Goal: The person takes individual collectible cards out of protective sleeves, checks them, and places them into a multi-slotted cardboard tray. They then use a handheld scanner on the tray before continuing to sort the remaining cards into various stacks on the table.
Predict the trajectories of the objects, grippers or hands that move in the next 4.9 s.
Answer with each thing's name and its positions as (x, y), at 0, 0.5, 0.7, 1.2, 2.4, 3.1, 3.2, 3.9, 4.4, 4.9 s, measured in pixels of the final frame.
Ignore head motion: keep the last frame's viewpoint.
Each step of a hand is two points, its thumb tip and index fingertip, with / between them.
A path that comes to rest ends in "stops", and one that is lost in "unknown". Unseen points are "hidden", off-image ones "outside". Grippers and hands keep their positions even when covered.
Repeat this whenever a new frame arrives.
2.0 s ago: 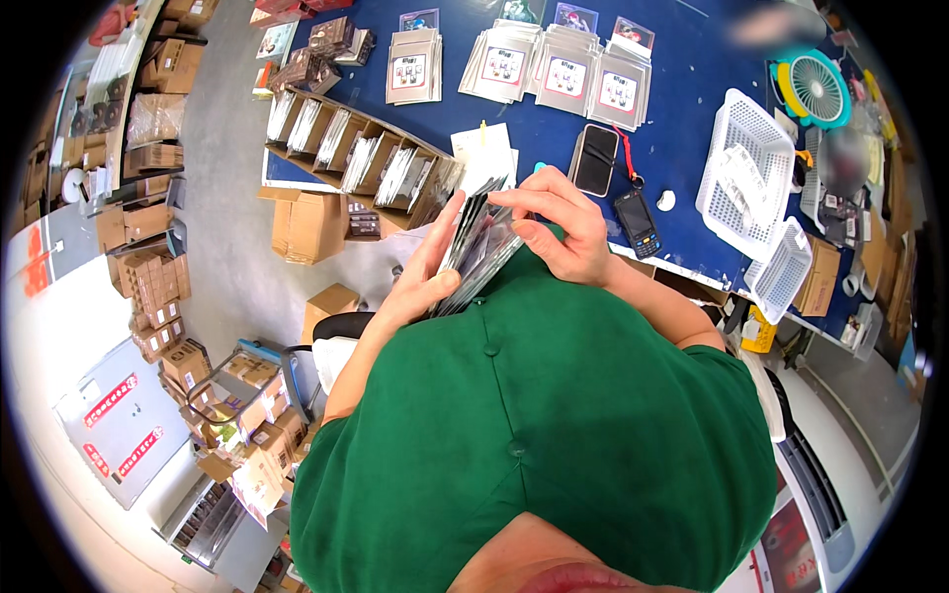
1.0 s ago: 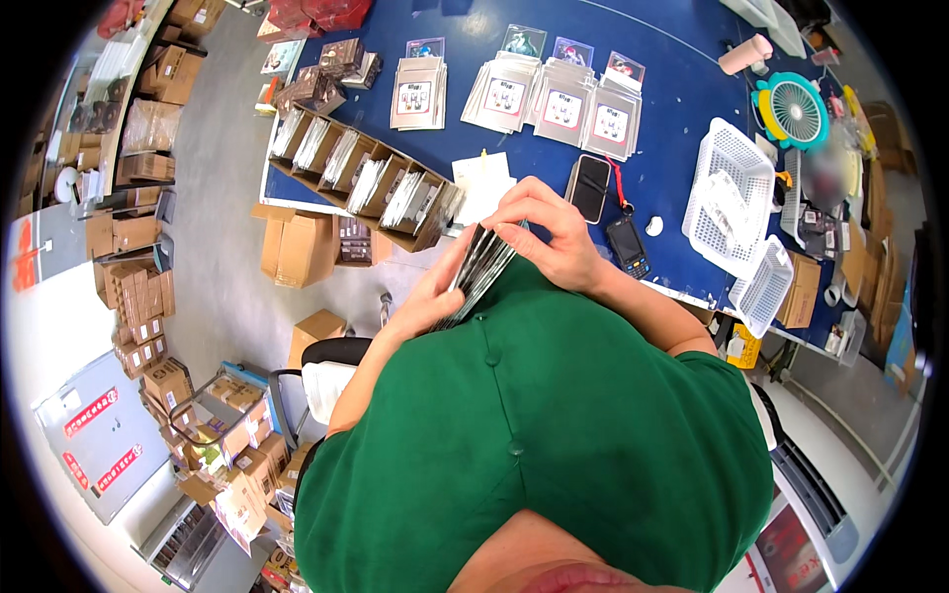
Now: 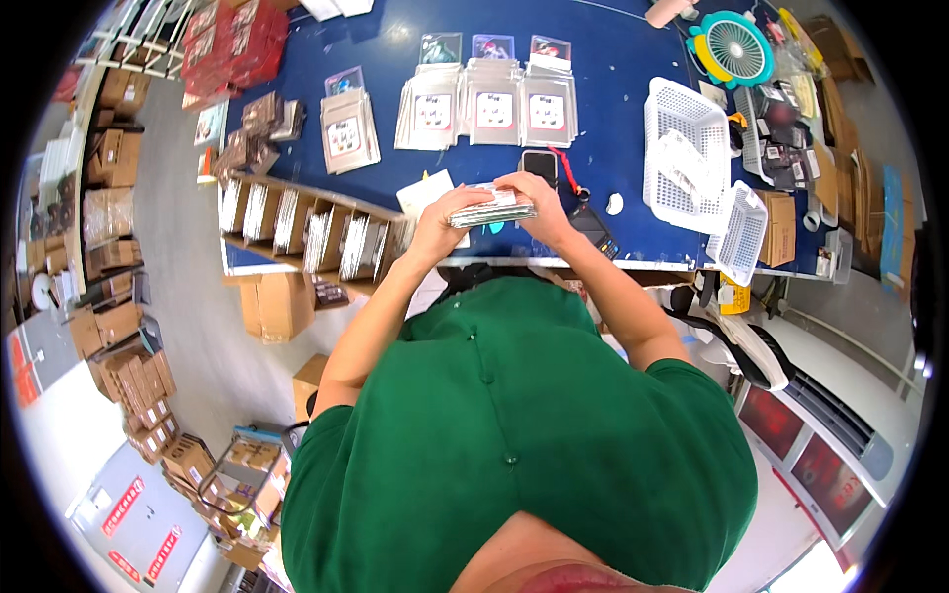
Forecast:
stack of silver and dark green card packs: (491, 209) (478, 177) (469, 171) (429, 176) (396, 205) (382, 193) (380, 210) (367, 233) (353, 268) (357, 264)
left hand: (479, 218)/(489, 199) (483, 191)/(482, 170) (469, 185)/(464, 168) (391, 260)/(354, 248) (381, 249)/(369, 241) (403, 287)/(386, 265) (405, 287)/(387, 265) (397, 288)/(382, 268) (413, 290)/(390, 268) (384, 276)/(373, 262)
right hand: (509, 202)/(502, 185) (502, 186)/(492, 170) (493, 173)/(489, 167) (469, 167)/(470, 151) (438, 180)/(438, 164) (423, 154)/(428, 143) (419, 170)/(426, 160) (421, 202)/(416, 214) (365, 234)/(390, 226) (462, 201)/(460, 193)

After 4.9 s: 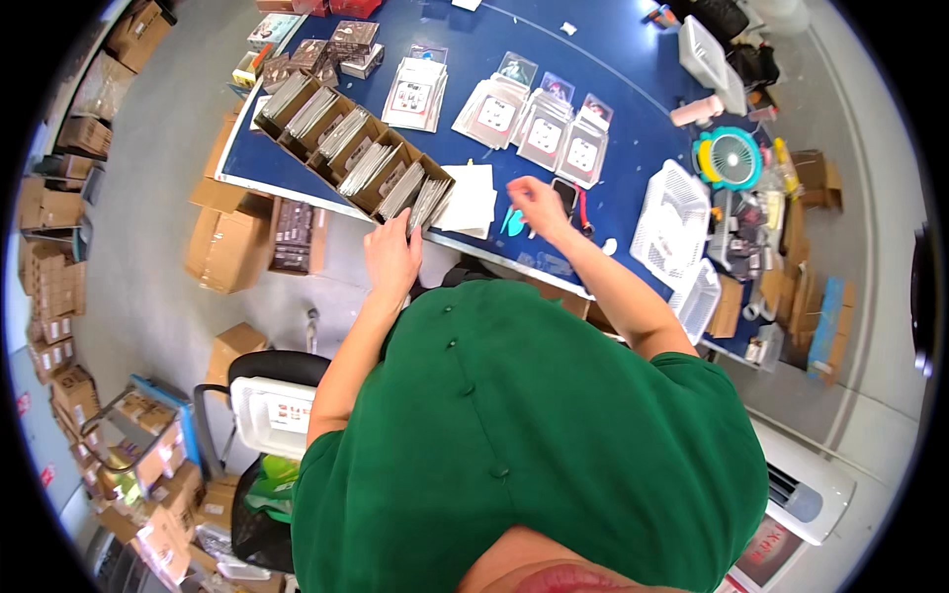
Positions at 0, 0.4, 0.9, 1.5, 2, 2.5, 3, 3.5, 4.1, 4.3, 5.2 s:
green card pack with a card in a clear holder: hidden hidden hidden hidden (392, 166) (394, 137) (374, 186) (369, 187) (388, 181) hidden hidden
left hand: (421, 230)/(415, 212) (401, 202)/(391, 199) (377, 179)/(375, 178) (387, 181)/(382, 173) (391, 195)/(378, 197) (387, 201)/(377, 200) (379, 197)/(365, 194) (372, 197)/(363, 194) (377, 186)/(375, 185) (384, 194)/(378, 188) (515, 171)/(509, 173)
right hand: (515, 195)/(512, 189) (413, 169)/(402, 162) (406, 174)/(398, 173) (394, 168)/(393, 168) (395, 147)/(396, 143) (395, 96)/(397, 92) (390, 176)/(392, 173) (385, 177)/(389, 176) (403, 173)/(405, 171) (397, 185)/(396, 185) (563, 103)/(565, 95)

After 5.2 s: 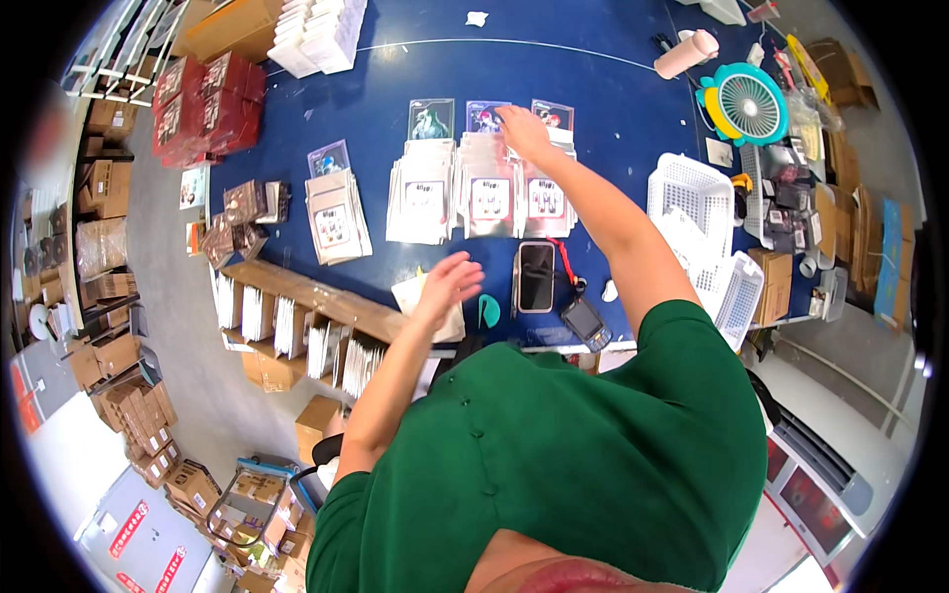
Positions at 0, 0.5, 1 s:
stack of silver card packs with a purple card: (488, 184) (492, 197) (477, 162)
left hand: (461, 264)/(462, 256) (471, 227)/(481, 231) (470, 228)/(463, 223)
right hand: (498, 125)/(497, 110) (463, 165)/(478, 152) (482, 158)/(476, 140)

